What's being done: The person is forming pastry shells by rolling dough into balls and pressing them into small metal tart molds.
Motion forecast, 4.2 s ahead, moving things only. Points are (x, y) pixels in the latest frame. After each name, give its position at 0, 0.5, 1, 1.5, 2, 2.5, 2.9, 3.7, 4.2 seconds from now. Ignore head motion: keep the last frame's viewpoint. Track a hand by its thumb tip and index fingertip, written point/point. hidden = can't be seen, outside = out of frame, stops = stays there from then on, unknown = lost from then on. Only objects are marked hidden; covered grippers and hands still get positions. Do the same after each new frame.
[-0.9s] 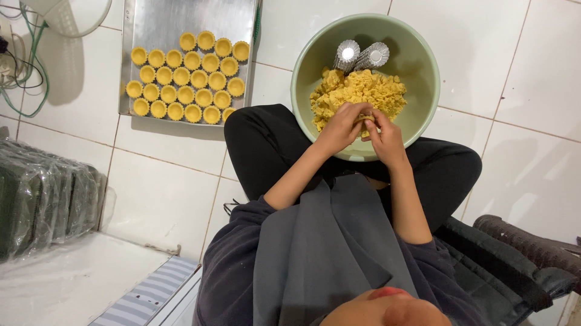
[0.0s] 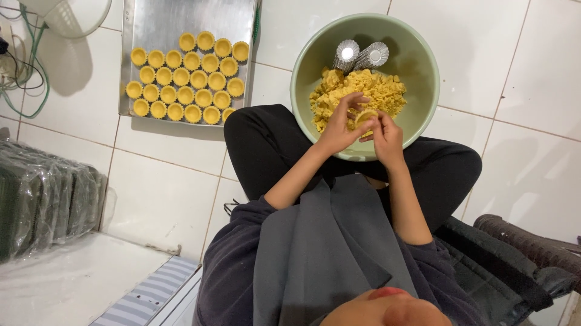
dough-lined tart mold: (366, 121) (361, 136) (366, 119) (363, 118) (355, 116) (237, 77) (163, 39) (170, 41) (170, 41)
left hand: (371, 121)/(368, 96) (356, 103)/(373, 118) (362, 100)/(374, 107) (345, 96)/(363, 104) (346, 98)/(358, 100) (247, 74)/(236, 66) (174, 34)/(159, 28) (206, 23)/(195, 15) (332, 74)/(326, 54)
right hand: (374, 118)/(368, 112) (382, 134)/(354, 102) (416, 131)/(405, 79) (403, 129)/(391, 80) (397, 125)/(377, 75) (363, 119)/(359, 111) (351, 132)/(351, 131) (363, 58)/(373, 44) (371, 64)/(393, 40)

